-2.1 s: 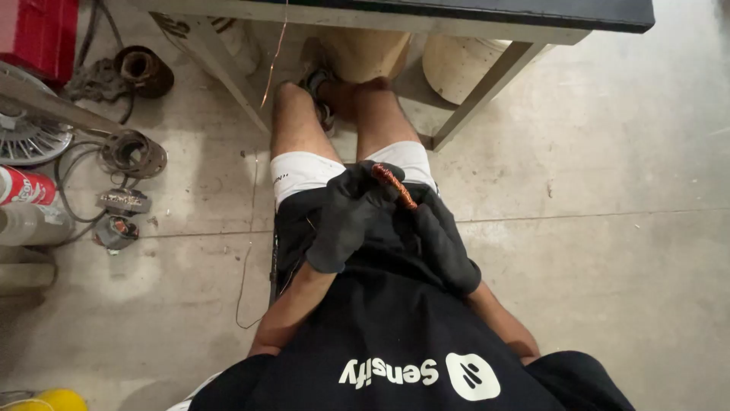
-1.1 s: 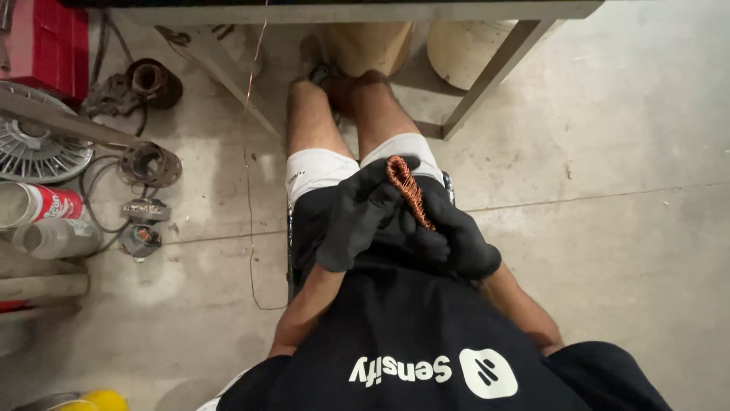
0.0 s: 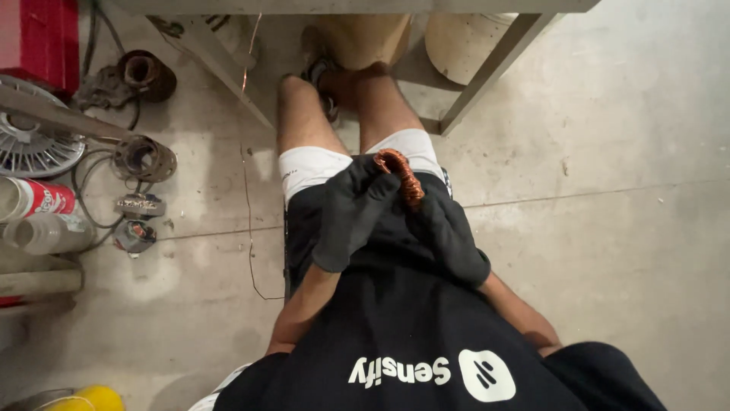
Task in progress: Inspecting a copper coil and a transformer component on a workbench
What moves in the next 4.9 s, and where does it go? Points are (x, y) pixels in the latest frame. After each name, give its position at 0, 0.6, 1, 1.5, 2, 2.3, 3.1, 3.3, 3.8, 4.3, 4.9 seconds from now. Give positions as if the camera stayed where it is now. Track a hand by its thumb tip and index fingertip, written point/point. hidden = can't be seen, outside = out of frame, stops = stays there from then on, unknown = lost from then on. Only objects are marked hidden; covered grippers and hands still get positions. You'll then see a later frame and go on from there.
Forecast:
copper wire coil: (403, 178) (395, 183) (398, 199) (401, 196) (405, 198) (397, 182) (403, 194) (399, 195) (401, 197) (409, 198) (400, 194)
left hand: (402, 174)/(398, 165) (398, 184)/(392, 179) (396, 182)/(392, 183) (395, 187)/(393, 181) (395, 185)/(396, 181) (401, 187)/(398, 180) (397, 186)/(395, 185) (402, 184)/(394, 188) (406, 196)/(403, 186) (406, 184)/(408, 189) (396, 182)/(391, 178)
right hand: (427, 205)/(415, 203) (419, 198)/(404, 190) (415, 208)/(395, 200) (420, 193)/(396, 226) (417, 237)/(413, 255) (411, 209)/(396, 192) (425, 204)/(408, 224) (418, 214)/(403, 232) (406, 227)/(411, 211) (430, 258)/(429, 261) (408, 219)/(415, 183)

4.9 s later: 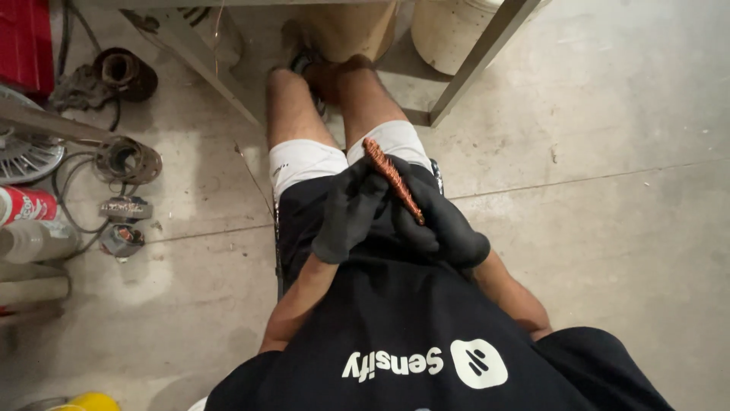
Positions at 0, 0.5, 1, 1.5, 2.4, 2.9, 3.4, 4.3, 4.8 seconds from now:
copper wire coil: (394, 180) (387, 174) (382, 162) (382, 152) (385, 166) (388, 158) (380, 161) (391, 161) (385, 154)
left hand: (390, 167)/(384, 164) (391, 160)/(388, 153) (386, 169)/(383, 171) (400, 176)/(390, 164) (402, 180)/(396, 177) (400, 183)/(398, 172) (401, 175)/(397, 167) (398, 180)/(395, 179) (410, 179)/(400, 172)
right hand: (403, 206)/(408, 169) (400, 197)/(402, 168) (404, 189)/(401, 169) (403, 189)/(389, 181) (417, 183)/(403, 183) (418, 197)/(409, 181) (405, 192)/(397, 182) (393, 197)/(395, 162) (402, 193)/(397, 168)

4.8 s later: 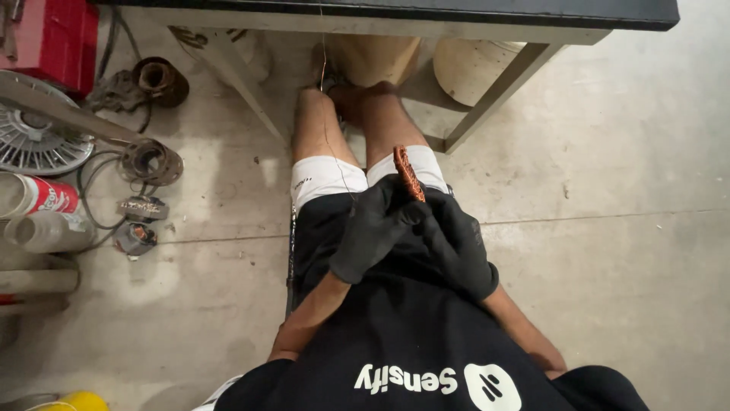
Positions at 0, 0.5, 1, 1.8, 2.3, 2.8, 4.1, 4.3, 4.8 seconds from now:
copper wire coil: (408, 175) (406, 189) (416, 198) (425, 185) (451, 157) outside outside stops
left hand: (431, 201)/(421, 193) (434, 211)/(410, 223) (430, 207)/(417, 201) (432, 190)/(413, 191) (451, 157)/(427, 160) (465, 87)/(472, 38) outside outside outside
right hand: (422, 214)/(419, 189) (427, 228)/(409, 219) (441, 211)/(447, 247) (441, 203)/(425, 228) (440, 168)/(438, 137) outside outside outside outside

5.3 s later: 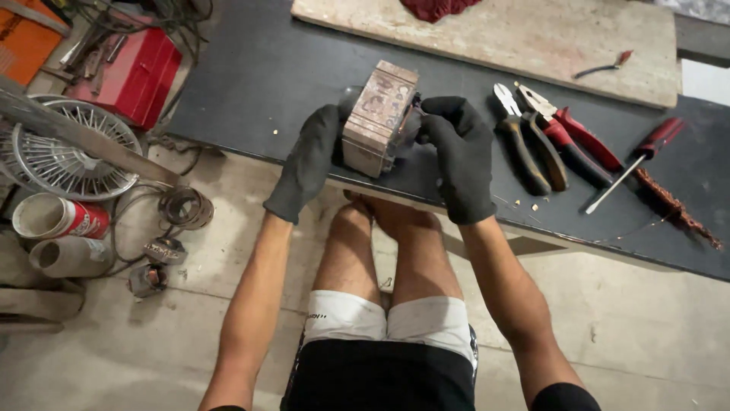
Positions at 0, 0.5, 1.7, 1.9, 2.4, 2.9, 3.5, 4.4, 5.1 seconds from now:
left hand: (330, 118)/(324, 105) (345, 112)/(349, 81) (341, 116)/(339, 113) (346, 131)/(341, 125) (358, 130)/(367, 111) (329, 92)/(339, 85) (364, 79)/(362, 77) (332, 103)/(334, 101) (335, 113)/(347, 101)
right hand: (424, 113)/(426, 101) (420, 123)/(421, 114) (431, 129)/(421, 123) (435, 128)/(431, 121) (414, 126)/(428, 104) (418, 123)/(423, 117) (393, 127)/(395, 101) (420, 131)/(409, 124) (438, 119)/(427, 109)

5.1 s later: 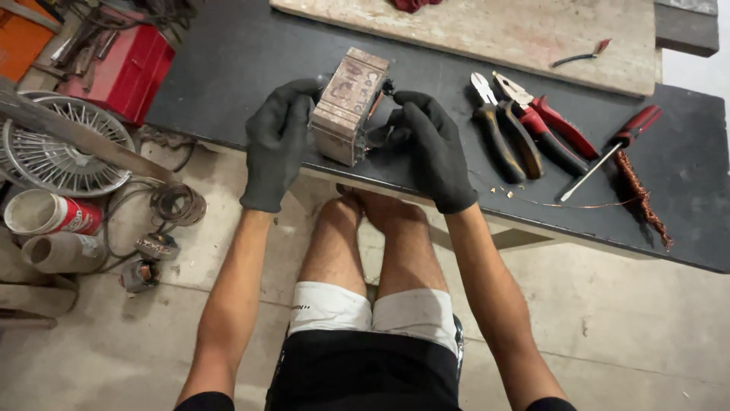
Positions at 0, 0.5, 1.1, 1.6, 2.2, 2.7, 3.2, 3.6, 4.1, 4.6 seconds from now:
left hand: (302, 98)/(313, 86) (301, 117)/(306, 112) (301, 96)/(302, 100) (300, 103)/(304, 101) (309, 100)/(311, 100) (314, 105)/(311, 105) (306, 122)/(318, 115) (299, 92)/(301, 74) (323, 71)/(327, 70) (307, 93)/(309, 97)
right hand: (405, 104)/(395, 95) (401, 108)/(391, 98) (392, 112)/(385, 103) (375, 125)/(381, 97) (398, 117)/(383, 107) (400, 129)/(399, 117) (389, 129)/(394, 122) (390, 112)/(388, 105) (372, 132)/(389, 143) (353, 125)/(353, 117)

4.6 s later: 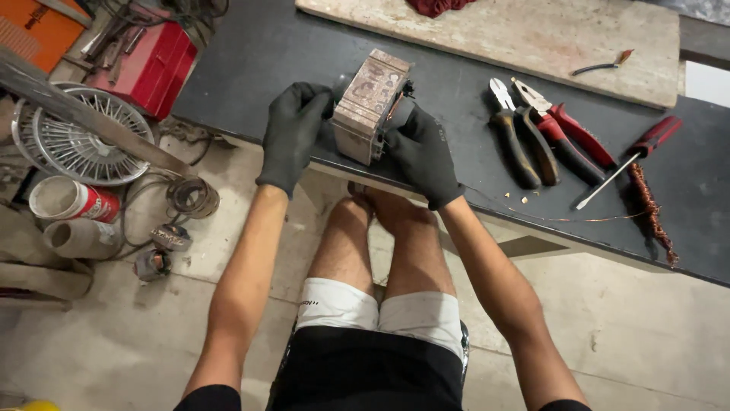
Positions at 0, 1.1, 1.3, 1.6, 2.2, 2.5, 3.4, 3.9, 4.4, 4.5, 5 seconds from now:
left hand: (329, 92)/(330, 96) (323, 86)/(332, 82) (322, 87)/(332, 83) (324, 88)/(333, 83) (344, 75)/(348, 69) (336, 64)/(337, 74) (319, 116)/(327, 85) (327, 110)/(331, 102) (329, 114)/(334, 85) (327, 123)/(326, 92) (302, 92)/(312, 69)
right hand: (373, 124)/(373, 116) (418, 124)/(428, 91) (422, 122)/(424, 107) (412, 124)/(415, 101) (396, 125)/(394, 133) (397, 130)/(403, 138) (391, 124)/(389, 134) (386, 118)/(384, 101) (403, 134)/(395, 131) (399, 124)/(399, 135) (413, 121)/(418, 107)

